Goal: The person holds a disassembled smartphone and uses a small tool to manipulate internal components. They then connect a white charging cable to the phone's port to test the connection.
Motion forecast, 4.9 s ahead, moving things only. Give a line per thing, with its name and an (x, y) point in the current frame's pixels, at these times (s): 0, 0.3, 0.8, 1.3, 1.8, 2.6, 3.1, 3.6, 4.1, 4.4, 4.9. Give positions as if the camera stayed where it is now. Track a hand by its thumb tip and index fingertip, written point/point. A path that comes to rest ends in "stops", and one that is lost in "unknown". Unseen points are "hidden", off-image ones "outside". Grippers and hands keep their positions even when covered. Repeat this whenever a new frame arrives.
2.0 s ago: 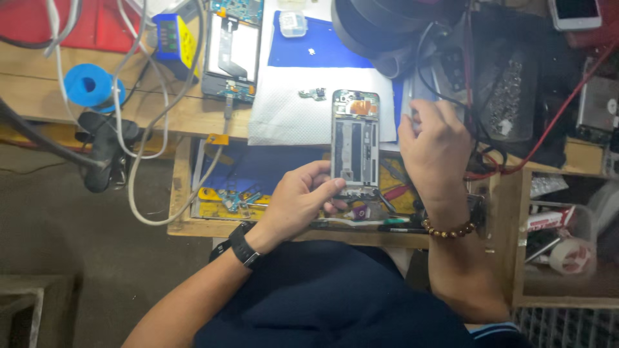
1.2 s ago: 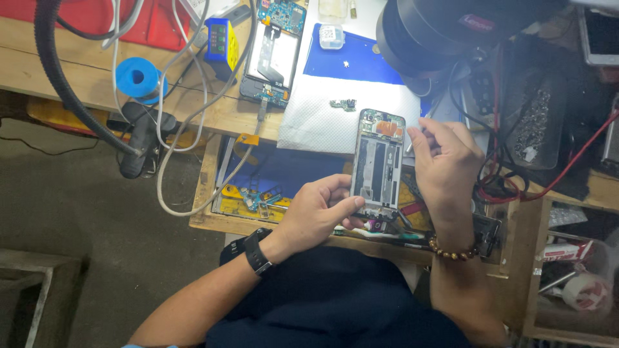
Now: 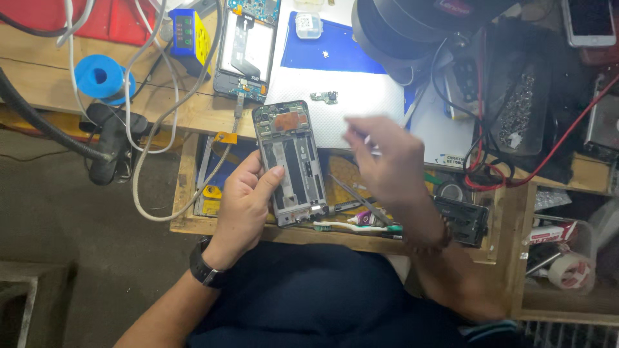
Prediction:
disassembled smartphone frame with copper patch: (291, 162) (281, 164) (297, 142) (292, 121) (293, 112) (289, 104) (290, 104) (291, 106) (293, 109) stops
small green circuit board: (324, 97) (319, 104) (347, 101) (341, 137) (338, 151) (333, 151) (326, 153) (325, 156) (324, 159) (323, 165) (323, 165)
left hand: (278, 168)/(290, 152) (269, 169)/(273, 142) (285, 147)/(286, 118) (298, 138)/(273, 88) (315, 159)/(263, 89) (314, 150)/(259, 89) (315, 151)/(270, 86) (313, 152)/(268, 87) (314, 158)/(273, 93) (311, 161)/(270, 97) (312, 161)/(269, 97)
right hand: (346, 137)/(348, 120) (324, 116)/(328, 95) (353, 111)/(361, 100) (354, 141)/(352, 128) (355, 155)/(349, 141) (346, 150)/(345, 147) (338, 159)/(336, 152) (341, 157)/(340, 153) (338, 164)/(339, 159) (335, 168)/(338, 163) (336, 169)/(336, 163)

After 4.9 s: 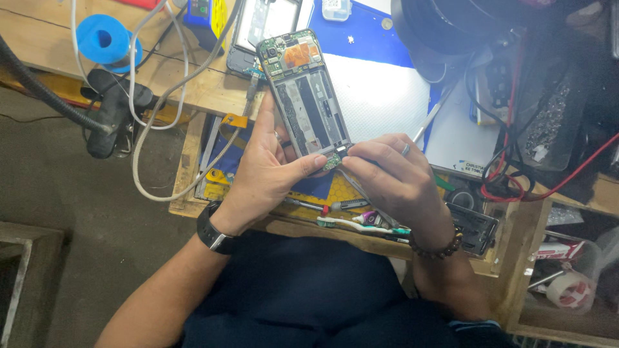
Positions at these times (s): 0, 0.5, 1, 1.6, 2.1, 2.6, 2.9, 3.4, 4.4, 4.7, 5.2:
small green circuit board: (333, 160) (331, 164) (330, 163) (332, 162) (334, 161) (336, 162) (334, 165) (331, 173) stops
left hand: (323, 156)/(281, 78) (323, 158)/(283, 81) (321, 159)/(281, 81) (325, 167)/(288, 80) (323, 163)/(287, 82) (324, 164)/(281, 83) (322, 168)/(288, 90) (321, 173)/(284, 89) (325, 172)/(283, 94) (326, 171)/(282, 93) (329, 170)/(284, 98)
right hand: (348, 168)/(348, 161) (340, 170)/(344, 162) (339, 171)/(342, 160) (340, 170)/(343, 160) (341, 167)/(359, 147) (352, 158)/(343, 146) (347, 160)/(338, 155) (340, 162)/(334, 161) (336, 168)/(331, 167) stops

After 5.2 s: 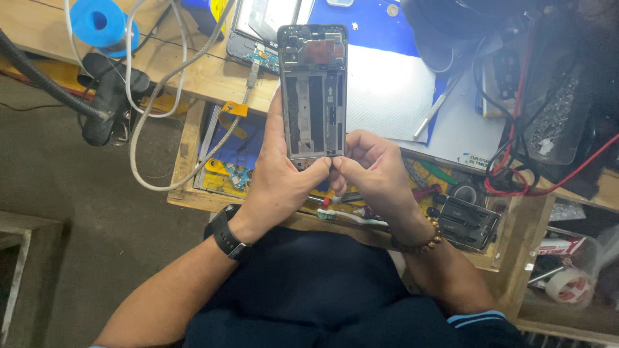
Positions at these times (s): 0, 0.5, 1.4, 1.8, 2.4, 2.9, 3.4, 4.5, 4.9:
disassembled smartphone frame with copper patch: (312, 97) (308, 98) (318, 100) (318, 97) (312, 97) (294, 110) (311, 206) (313, 199) (311, 198)
small green circuit board: (330, 164) (329, 164) (331, 166) (333, 162) (333, 160) (346, 157) (343, 158) (329, 152) (327, 150)
left hand: (329, 160)/(284, 84) (325, 160)/(279, 82) (329, 166)/(290, 87) (323, 169)/(299, 91) (325, 166)/(300, 98) (318, 169)/(299, 120) (264, 134)/(310, 160) (324, 153)/(326, 152) (325, 156)/(326, 155)
right hand: (334, 159)/(331, 157) (337, 158)/(331, 157) (335, 161)/(337, 161) (348, 151)/(342, 152) (347, 146)/(339, 153) (363, 136)/(343, 125) (352, 145)/(343, 142) (335, 157)/(336, 144) (335, 157)/(336, 143)

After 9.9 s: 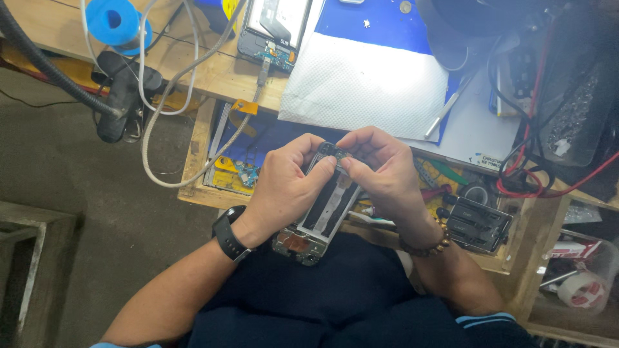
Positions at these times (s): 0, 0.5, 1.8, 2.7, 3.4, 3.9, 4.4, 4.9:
disassembled smartphone frame with copper patch: (320, 203) (321, 203) (322, 203) (323, 205) (318, 215) (319, 218) (331, 169) (353, 109)
small green circuit board: (339, 155) (340, 154) (339, 154) (340, 157) (332, 164) (341, 170) (391, 164) (392, 153)
left hand: (333, 157)/(334, 156) (335, 158)/(336, 153) (337, 160)/(335, 161) (338, 162)/(339, 160) (330, 180)/(336, 156) (330, 170)/(337, 168) (256, 115)/(331, 138) (301, 144)/(316, 125)
right hand: (343, 161)/(340, 146) (343, 160)/(341, 146) (343, 161)/(341, 148) (343, 162)/(341, 151) (339, 162)/(333, 155) (352, 164)/(340, 160) (402, 176)/(394, 166) (384, 168)/(382, 156)

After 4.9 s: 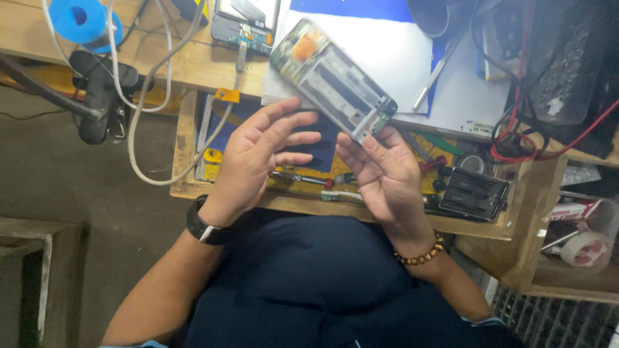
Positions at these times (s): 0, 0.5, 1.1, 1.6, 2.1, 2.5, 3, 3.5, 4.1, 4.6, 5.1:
disassembled smartphone frame with copper patch: (334, 82) (341, 77) (339, 81) (346, 88) (349, 92) (349, 90) (352, 90) (348, 85) stops
small green circuit board: (378, 123) (378, 124) (370, 131) (372, 144) (355, 150) (354, 149) (358, 149) (347, 145) stops
left hand: (282, 121)/(298, 101) (291, 153)/(291, 146) (338, 143)/(339, 135) (342, 142)/(341, 133) (333, 149)/(330, 125) (332, 148)/(332, 124) (332, 148)/(333, 121) (328, 153)/(329, 121) (328, 166)/(328, 149) (333, 169)/(330, 149) (334, 166)/(331, 148)
right hand: (371, 139)/(368, 128) (376, 143)/(360, 142) (365, 165)/(355, 158) (504, 102)/(511, 83) (496, 102)/(504, 85) (532, 77)/(550, 55) (508, 91)/(525, 77) (426, 163)/(432, 158) (390, 194)/(398, 191) (422, 162)/(422, 154) (493, 77)/(523, 62)

